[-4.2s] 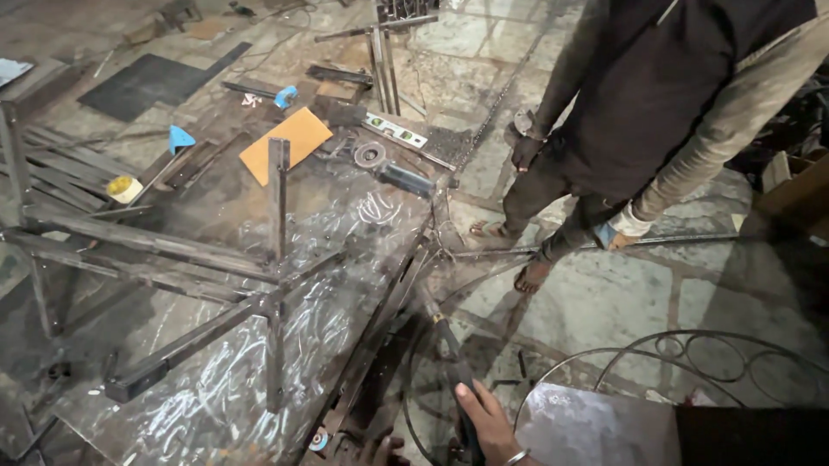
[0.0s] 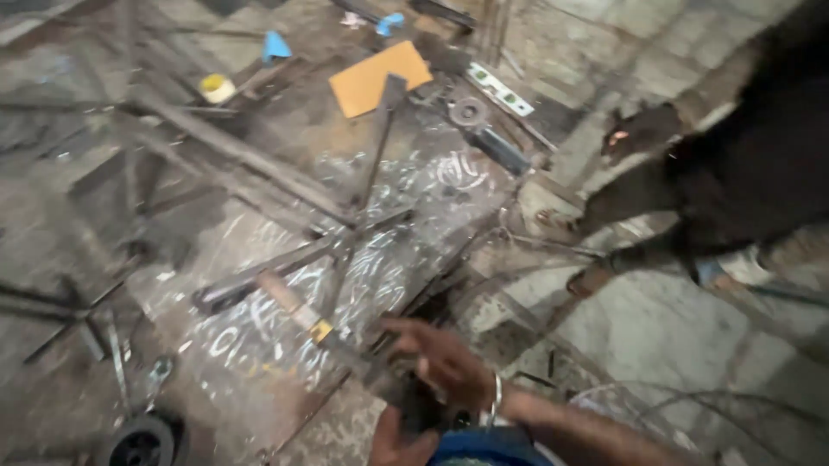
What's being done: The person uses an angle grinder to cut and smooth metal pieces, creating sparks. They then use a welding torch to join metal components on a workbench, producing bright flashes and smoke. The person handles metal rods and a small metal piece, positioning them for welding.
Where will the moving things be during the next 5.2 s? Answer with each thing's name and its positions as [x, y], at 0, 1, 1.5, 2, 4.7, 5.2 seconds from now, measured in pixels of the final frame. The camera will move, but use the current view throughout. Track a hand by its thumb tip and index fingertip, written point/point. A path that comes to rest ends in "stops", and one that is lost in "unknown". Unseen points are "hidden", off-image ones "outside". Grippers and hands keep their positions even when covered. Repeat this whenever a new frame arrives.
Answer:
black welding torch with copper nozzle: hidden [331, 303] [333, 330] [336, 367] [428, 284] [428, 288]
right hand: [418, 355]/[399, 321] [441, 226]/[442, 177] [550, 105]/[557, 52] [487, 172]/[480, 156] [439, 331]/[440, 305] [431, 329]/[434, 308]

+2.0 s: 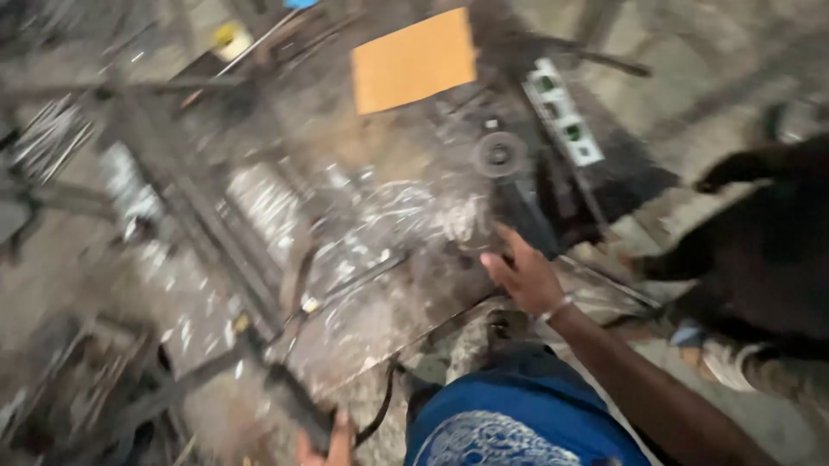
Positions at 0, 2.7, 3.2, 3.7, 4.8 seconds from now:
black welding torch with copper nozzle: [272, 370] [403, 306] [360, 361] [325, 383] [406, 406]
right hand: [485, 258]/[496, 223] [394, 355]/[408, 329] [340, 408]/[366, 371] [300, 431]/[325, 401] [372, 438]/[378, 428]

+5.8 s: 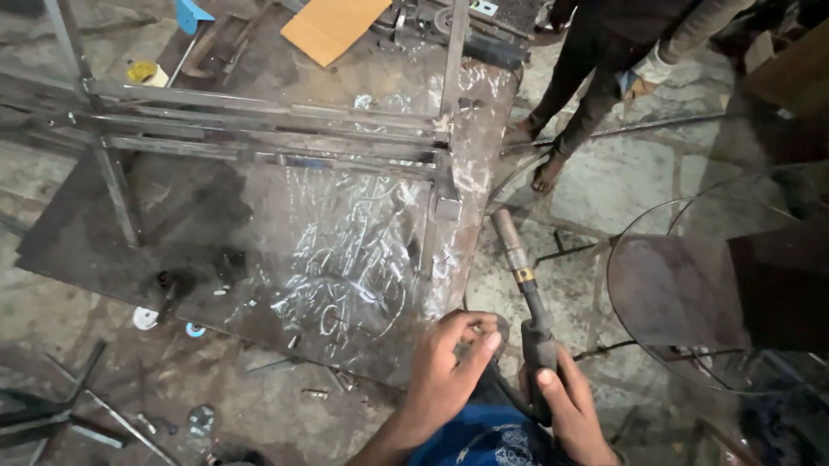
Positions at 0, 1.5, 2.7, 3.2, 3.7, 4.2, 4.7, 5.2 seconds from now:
black welding torch with copper nozzle: [535, 313] [523, 251] [526, 249] [521, 246] [528, 247] [525, 249] stops
left hand: [498, 337]/[491, 320] [631, 302]/[574, 275] [638, 302]/[571, 275] [633, 302]/[569, 271] [634, 305]/[570, 274] [638, 303]/[569, 273] [638, 306]/[569, 276] [631, 308]/[566, 276]
right hand: [542, 369]/[532, 348] [568, 279]/[548, 279] [571, 273]/[553, 275] [573, 272]/[544, 271] [578, 272]/[538, 265] [570, 272]/[543, 272] [576, 274]/[541, 269] [573, 273]/[548, 276]

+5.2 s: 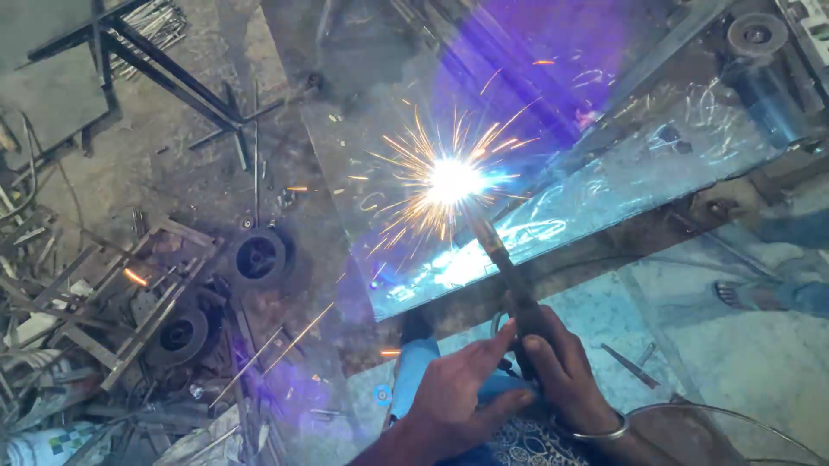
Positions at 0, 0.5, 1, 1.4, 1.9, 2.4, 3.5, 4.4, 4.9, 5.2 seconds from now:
black welding torch with copper nozzle: [514, 282] [513, 284] [515, 279] [512, 278] [512, 279] [511, 279] [573, 217] [634, 136] [539, 103] [499, 126]
left hand: [527, 403]/[510, 321] [527, 404]/[511, 322] [528, 398]/[508, 323] [528, 400]/[510, 319] [528, 400]/[509, 320] [529, 399]/[509, 322] [528, 405]/[515, 326] [545, 351]/[537, 282] [554, 185]/[507, 179] [622, 144]/[536, 149]
right hand: [529, 336]/[515, 321] [526, 336]/[511, 299] [530, 333]/[518, 321] [527, 335]/[513, 328] [525, 334]/[510, 305] [524, 334]/[509, 300] [575, 260]/[565, 283] [695, 198]/[659, 217] [618, 107]/[605, 125] [576, 107]/[587, 121]

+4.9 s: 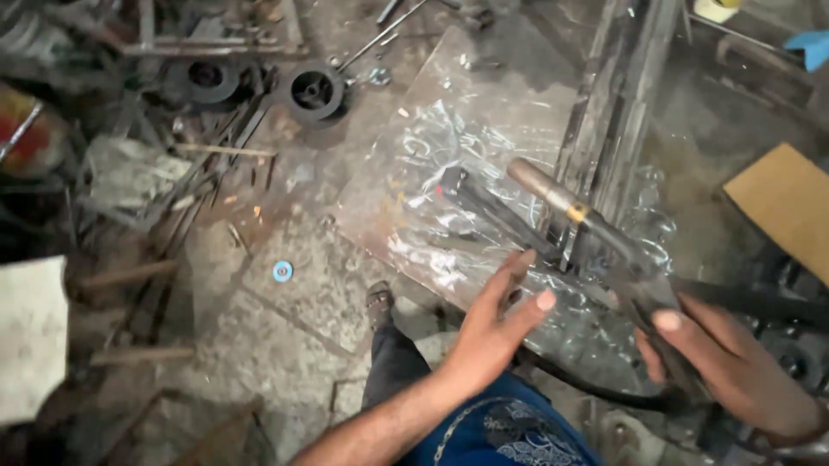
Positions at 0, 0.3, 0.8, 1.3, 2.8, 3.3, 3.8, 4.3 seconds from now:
black welding torch with copper nozzle: [618, 242] [574, 220] [569, 208] [569, 213] [569, 206] stops
left hand: [545, 299]/[529, 255] [614, 335]/[568, 264] [650, 401]/[592, 284] [655, 403]/[593, 284] [660, 388]/[596, 267] [660, 387]/[594, 273] [659, 385]/[595, 268] [654, 385]/[597, 267]
right hand: [656, 312]/[633, 311] [632, 276]/[626, 293] [636, 264]/[625, 283] [631, 262]/[621, 282] [622, 254]/[617, 273] stops

